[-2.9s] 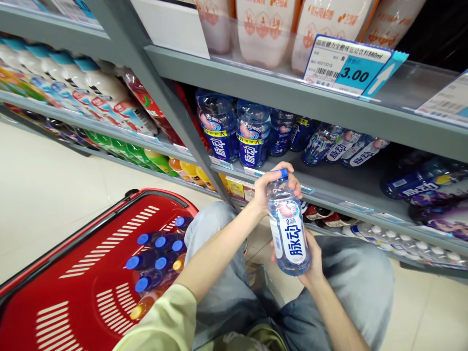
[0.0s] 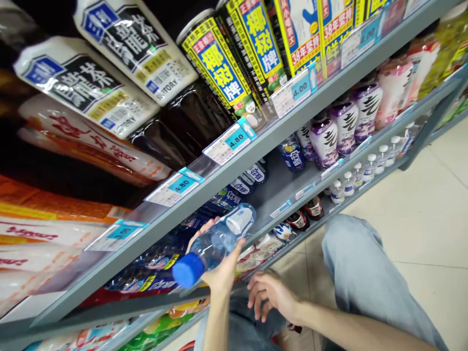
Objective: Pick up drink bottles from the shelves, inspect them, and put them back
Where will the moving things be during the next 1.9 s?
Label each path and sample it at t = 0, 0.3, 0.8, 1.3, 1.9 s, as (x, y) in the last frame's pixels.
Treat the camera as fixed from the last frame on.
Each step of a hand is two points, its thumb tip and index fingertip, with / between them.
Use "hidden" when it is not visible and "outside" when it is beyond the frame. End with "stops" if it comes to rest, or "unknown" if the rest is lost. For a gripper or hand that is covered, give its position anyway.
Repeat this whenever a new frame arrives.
white-label peach Mizone bottle: hidden (246, 198) (252, 190) (259, 180) (261, 180)
right hand: (257, 274)/(249, 288) (254, 280)/(248, 290) (252, 291)/(246, 298) (246, 304)/(243, 306) (247, 304)/(243, 311)

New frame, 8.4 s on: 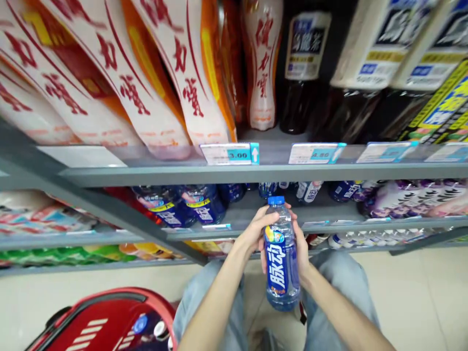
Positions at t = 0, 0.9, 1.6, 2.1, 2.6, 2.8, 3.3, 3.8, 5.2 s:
left hand: (280, 214)/(289, 207) (278, 203)/(288, 211) (277, 205)/(289, 212) (277, 206)/(288, 212) (278, 205)/(288, 212) (278, 206)/(288, 213) (277, 206)/(287, 213) (277, 206)/(287, 213) (268, 202)/(287, 213)

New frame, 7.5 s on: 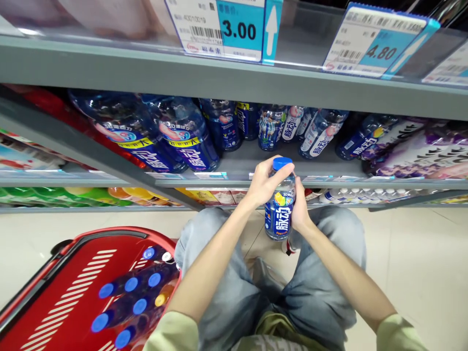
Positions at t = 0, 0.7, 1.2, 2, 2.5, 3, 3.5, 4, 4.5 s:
blue-label lemon Mizone bottle: (280, 201) (272, 203) (272, 202) (272, 201) (273, 208) (273, 221) stops
right hand: (297, 176)/(280, 169) (289, 179)/(274, 170) (289, 177)/(275, 167) (287, 176)/(272, 170) (284, 176)/(271, 176) (272, 189)/(259, 207) (276, 188)/(254, 210) (274, 190)/(260, 209) (275, 189)/(259, 205)

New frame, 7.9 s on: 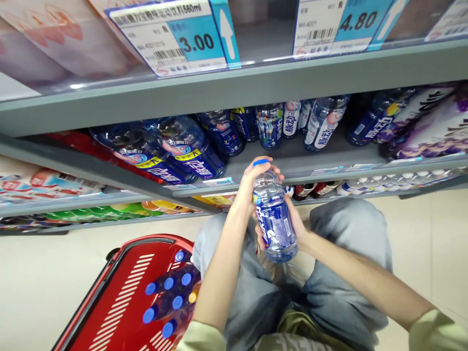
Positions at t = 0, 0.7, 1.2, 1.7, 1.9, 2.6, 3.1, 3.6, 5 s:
blue-label lemon Mizone bottle: (273, 213) (273, 211) (272, 212) (272, 212) (272, 212) (268, 214) (267, 213) (268, 214) (262, 236)
left hand: (271, 163)/(271, 159) (271, 162)/(272, 161) (270, 162)/(271, 162) (269, 164)/(272, 161) (271, 163)/(271, 161) (273, 172)/(270, 163) (274, 174)/(266, 167) (272, 168)/(266, 170) (255, 203)/(266, 182)
right hand: (281, 191)/(256, 216) (284, 190)/(257, 208) (284, 191)/(257, 211) (284, 189)/(257, 212) (284, 189)/(256, 212) (282, 191)/(252, 212) (280, 193)/(265, 191) (278, 191)/(256, 197) unknown

